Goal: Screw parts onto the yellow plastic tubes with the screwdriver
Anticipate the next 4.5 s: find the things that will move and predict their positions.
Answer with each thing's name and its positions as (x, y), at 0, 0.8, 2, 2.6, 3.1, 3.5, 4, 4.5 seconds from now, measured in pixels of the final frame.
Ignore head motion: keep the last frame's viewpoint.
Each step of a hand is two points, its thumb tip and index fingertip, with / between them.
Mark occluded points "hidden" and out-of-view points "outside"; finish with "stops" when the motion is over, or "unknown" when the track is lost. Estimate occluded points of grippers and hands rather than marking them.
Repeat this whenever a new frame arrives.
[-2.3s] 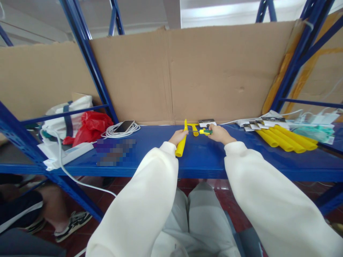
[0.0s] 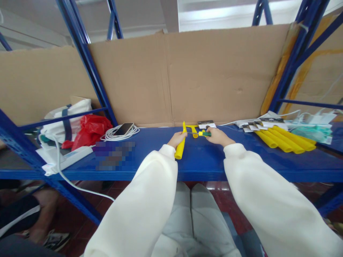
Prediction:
green and yellow screwdriver: (202, 133) (202, 134) (202, 134) (202, 134) (202, 134) (203, 134) (203, 133) (202, 141)
right hand: (207, 137)/(205, 134) (209, 138)/(206, 133) (208, 137)/(206, 133) (209, 138)/(206, 132) (209, 138)/(206, 132) (207, 138)/(206, 133) (207, 137)/(206, 132) (206, 142)/(203, 142)

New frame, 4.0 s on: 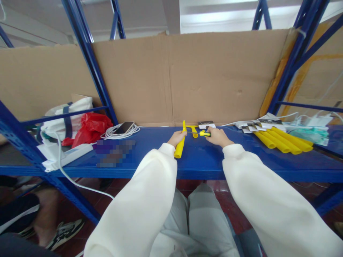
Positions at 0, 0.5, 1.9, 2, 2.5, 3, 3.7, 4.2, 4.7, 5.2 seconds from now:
yellow T-shaped plastic tube handle: (181, 141) (180, 139) (180, 138) (182, 137) (207, 130) (197, 133) (177, 140) stops
green and yellow screwdriver: (203, 133) (201, 141) stops
left hand: (186, 135)/(187, 136) (184, 132)/(184, 133) (183, 129)/(184, 131) (185, 128)/(186, 130) (210, 124)/(211, 125) (199, 126)/(201, 124) (180, 133)/(180, 130) (180, 134)/(181, 129) (180, 135)/(179, 129) (181, 137)/(179, 128)
right hand: (207, 137)/(206, 132) (205, 142)/(203, 142) (215, 132)/(215, 130) (215, 133)/(215, 131) (221, 129)/(219, 130) (215, 134)/(209, 133) (211, 135)/(209, 136) (211, 135)/(208, 136) (212, 133)/(206, 129) (204, 145)/(206, 143)

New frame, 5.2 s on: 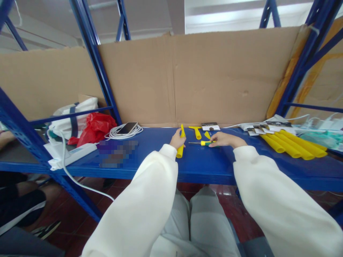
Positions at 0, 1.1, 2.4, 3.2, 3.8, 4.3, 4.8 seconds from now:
green and yellow screwdriver: (205, 143) (206, 133) stops
left hand: (184, 138)/(182, 129) (189, 140)/(187, 130) stops
right hand: (207, 147)/(210, 145) (208, 136)/(208, 132) (211, 136)/(210, 134) (210, 139)/(210, 135) stops

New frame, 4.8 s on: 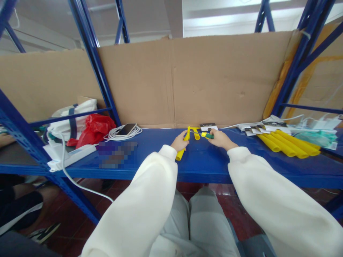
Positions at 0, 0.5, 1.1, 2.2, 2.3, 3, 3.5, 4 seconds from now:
green and yellow screwdriver: (205, 135) (206, 134) (205, 134) (206, 136) (205, 138) (202, 144) stops
right hand: (208, 139)/(208, 135) (209, 139)/(209, 134) (208, 139)/(208, 136) (210, 140)/(207, 137) (209, 142)/(207, 139) (198, 133)/(196, 132) (197, 132)/(198, 133) (213, 130)/(211, 131)

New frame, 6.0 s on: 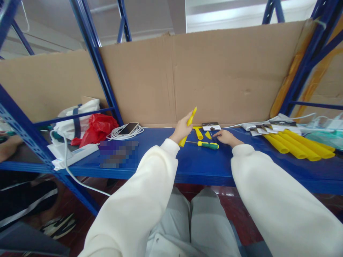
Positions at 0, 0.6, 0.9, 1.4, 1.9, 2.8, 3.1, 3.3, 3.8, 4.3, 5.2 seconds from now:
yellow T-shaped plastic tube handle: (188, 126) (187, 137) (189, 139) (190, 139) (190, 139) (190, 139) (190, 140) (190, 140) (191, 139) (189, 136) (189, 135)
small yellow plastic clamp plate: hidden hidden hidden hidden hidden hidden hidden hidden (205, 136) (212, 130) (205, 133)
left hand: (192, 126)/(193, 111) (185, 140)/(197, 132) (187, 142)/(199, 135) (187, 142)/(200, 136) (187, 142)/(200, 135) (187, 142)/(199, 136) (189, 141)/(198, 136) (190, 141)/(200, 137) (191, 142)/(201, 139) (186, 139)/(196, 132) (185, 138)/(194, 131)
right hand: (218, 138)/(211, 137) (218, 137)/(211, 137) (215, 136)/(209, 132) (204, 135)/(204, 137) unknown

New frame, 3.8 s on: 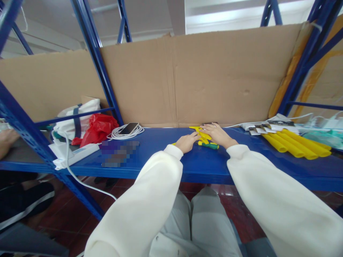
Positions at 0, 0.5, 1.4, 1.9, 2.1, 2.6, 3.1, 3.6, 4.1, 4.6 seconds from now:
yellow T-shaped plastic tube handle: (192, 138) (189, 135) (189, 134) (192, 134) (192, 132) (197, 124) (192, 130) (195, 133) stops
small yellow plastic clamp plate: (205, 136) (212, 130) (205, 133) (200, 129) hidden hidden hidden hidden hidden hidden
left hand: (191, 141)/(202, 138) (187, 138)/(196, 132) (186, 138)/(194, 131) (188, 138)/(195, 129) (189, 137)/(195, 126) (193, 134)/(199, 127) (195, 133)/(196, 131) (200, 139)/(198, 134) (202, 139)/(202, 135) (198, 138)/(200, 136)
right hand: (206, 134)/(197, 132) (212, 132)/(213, 128) (205, 135)/(204, 135) (201, 126)/(199, 126) (195, 130)/(194, 129) (212, 118)/(215, 112) (211, 129)/(209, 127) (212, 131)/(208, 129) (206, 135)/(201, 136) (204, 136)/(198, 136)

